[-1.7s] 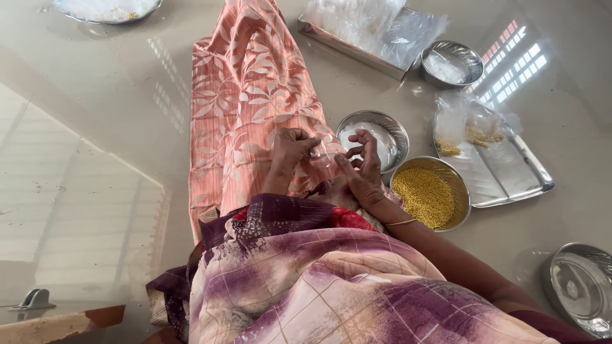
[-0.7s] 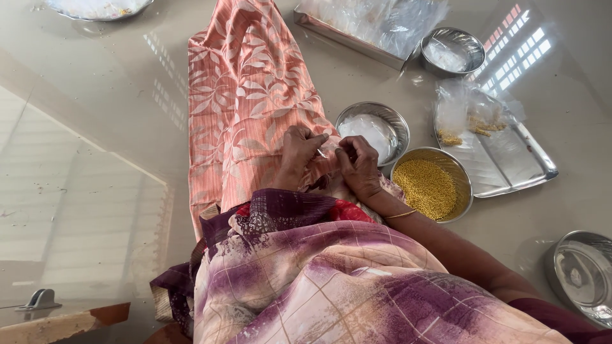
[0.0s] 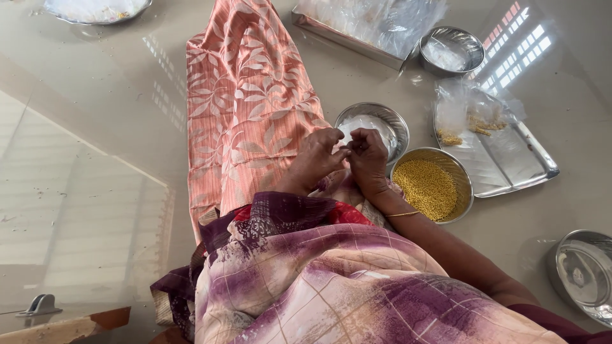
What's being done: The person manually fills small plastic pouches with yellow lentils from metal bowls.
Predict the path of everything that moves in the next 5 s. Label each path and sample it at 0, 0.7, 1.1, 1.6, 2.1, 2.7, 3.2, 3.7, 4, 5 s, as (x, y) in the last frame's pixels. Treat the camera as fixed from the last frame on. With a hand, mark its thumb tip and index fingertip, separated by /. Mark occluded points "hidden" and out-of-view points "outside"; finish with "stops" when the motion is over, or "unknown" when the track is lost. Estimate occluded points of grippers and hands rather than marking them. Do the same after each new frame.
small clear plastic pouch: (342, 146) (338, 148) (349, 139) (396, 160) (410, 165) (413, 165) (414, 166) (409, 165) (412, 162) (461, 134)
left hand: (347, 152)/(341, 139) (326, 150)/(333, 143) (341, 134)/(349, 132) (395, 161)/(392, 158) (404, 173)/(402, 166) (407, 171)/(407, 163) (408, 160)/(415, 159) (403, 156)/(398, 158) (408, 164)/(399, 164) (390, 156)/(394, 151)
right hand: (346, 148)/(351, 136) (367, 140)/(370, 131) (392, 180)/(402, 159) (421, 167)/(418, 165) (440, 163)/(426, 156) (430, 161)/(421, 158) (425, 168)/(419, 162) (422, 168)/(419, 166) (424, 165)/(422, 162) (473, 138)/(470, 138)

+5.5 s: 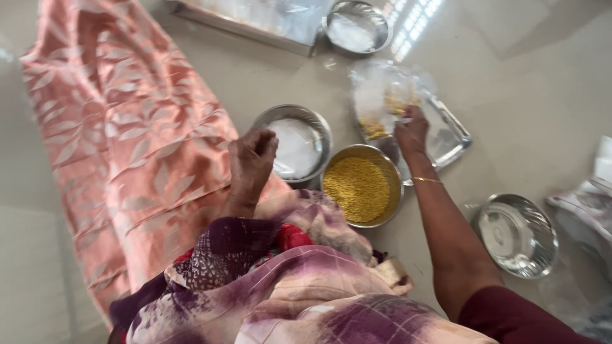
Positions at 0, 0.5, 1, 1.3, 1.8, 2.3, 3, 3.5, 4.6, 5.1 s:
small clear plastic pouch: hidden (296, 154) (281, 150) (259, 163) (248, 164) (256, 160) (255, 160) (252, 158) (256, 167) (255, 165)
left hand: (277, 140)/(276, 140) (233, 130)/(235, 132) (254, 141)/(255, 142) (251, 148)/(252, 156) (240, 152)/(233, 167) (267, 160)/(254, 170) (252, 159)/(256, 160) (262, 162)/(254, 172) (258, 160)/(253, 166) (245, 154)/(239, 164)
right hand: (400, 122)/(404, 108) (298, 170)/(298, 138) (313, 132)/(311, 132) (273, 157)/(266, 159) (263, 167)/(260, 158) (258, 171)/(260, 157) (259, 164)/(251, 152) (249, 184)/(256, 156) (261, 171)/(251, 167) (262, 173)/(263, 175)

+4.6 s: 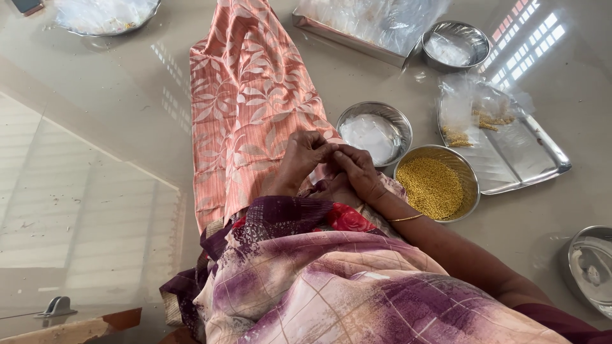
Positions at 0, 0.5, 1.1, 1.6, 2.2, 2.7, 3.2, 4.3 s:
small clear plastic pouch: (332, 153) (330, 152) (332, 158) (339, 152) (379, 153) (409, 169) (419, 169) (411, 170)
left hand: (336, 146)/(330, 152) (324, 141)/(317, 149) (332, 145)/(327, 149) (327, 149)/(330, 151) (379, 148)/(372, 145) (402, 170)/(403, 164) (405, 175)/(414, 164) (410, 164)/(405, 162)
right hand: (335, 158)/(326, 153) (335, 161)/(335, 163) (337, 154)/(341, 165) (359, 148)/(363, 148) (396, 176)/(395, 165) (440, 172)/(432, 167) (443, 160)/(428, 157) (416, 175)/(414, 171)

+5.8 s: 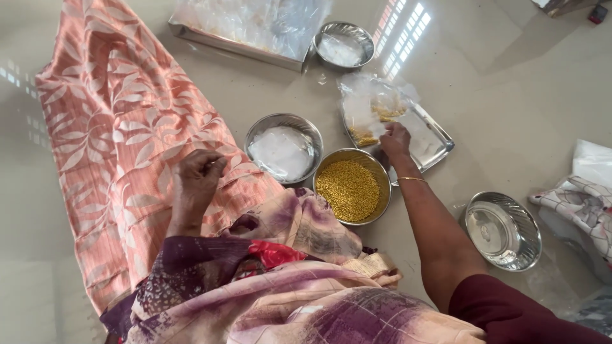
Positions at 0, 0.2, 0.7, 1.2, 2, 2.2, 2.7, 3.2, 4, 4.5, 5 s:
small clear plastic pouch: hidden hidden hidden (289, 154) (235, 171) (233, 165) (227, 162) (225, 163) (235, 167) (247, 168) (248, 161)
left hand: (226, 160)/(225, 158) (224, 164)/(219, 162) (227, 174)/(216, 177) (228, 170)/(221, 172) (221, 159)/(223, 165) (222, 159)/(225, 163) (214, 153)/(214, 165) (210, 148)/(199, 173) (229, 153)/(223, 171) (257, 177)/(238, 155) (230, 176)/(240, 162)
right hand: (380, 138)/(382, 129) (379, 129)/(383, 121) (285, 171)/(290, 153) (301, 153)/(299, 145) (249, 155)/(249, 160) (250, 159)/(248, 163) (244, 163)/(242, 160) (240, 168)/(242, 154) (239, 174)/(243, 166) (250, 161)/(256, 159) (256, 165)/(263, 167)

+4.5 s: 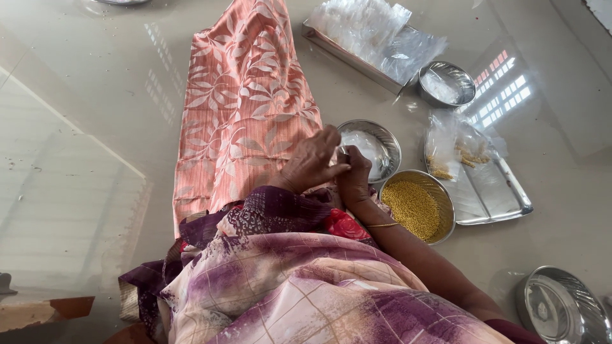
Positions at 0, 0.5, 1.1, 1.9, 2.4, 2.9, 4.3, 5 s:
small clear plastic pouch: (337, 156) (339, 151) (342, 159) (402, 190) (417, 186) (410, 185) (400, 198) (395, 184)
left hand: (345, 166)/(337, 141) (321, 157)/(335, 148) (334, 153)/(345, 149) (393, 186)/(394, 185) (410, 189)/(436, 173) (395, 181)/(403, 180) (412, 188)/(403, 187) (405, 170)/(404, 171)
right hand: (338, 152)/(344, 152) (343, 157)/(347, 162) (381, 198)/(383, 188) (435, 189)/(425, 182) (429, 182)/(417, 173) (426, 184)/(420, 179) (405, 191)/(403, 192) (406, 183)/(403, 180)

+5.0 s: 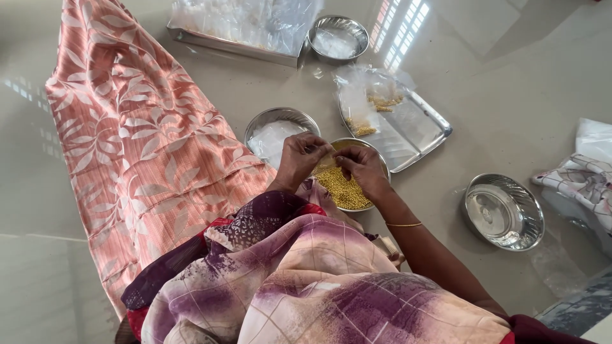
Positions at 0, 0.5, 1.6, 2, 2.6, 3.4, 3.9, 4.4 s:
small clear plastic pouch: (327, 164) (334, 173) (392, 100) (387, 96) hidden hidden hidden hidden
small clear plastic pouch: hidden hidden hidden hidden (287, 147) (237, 157) (246, 157) (254, 165)
left hand: (330, 148)/(329, 149) (334, 162)/(340, 159) (321, 163)/(320, 160) (299, 141)/(296, 142) (233, 145)/(233, 149) (223, 153)/(223, 154) (230, 154)/(231, 155) (225, 150)/(228, 155)
right hand: (337, 159)/(333, 157) (341, 166)/(338, 159) (403, 103)/(404, 93) (407, 95)/(408, 83) (297, 143)/(299, 136) (254, 155)/(251, 150) (267, 145)/(265, 150) (288, 143)/(287, 138)

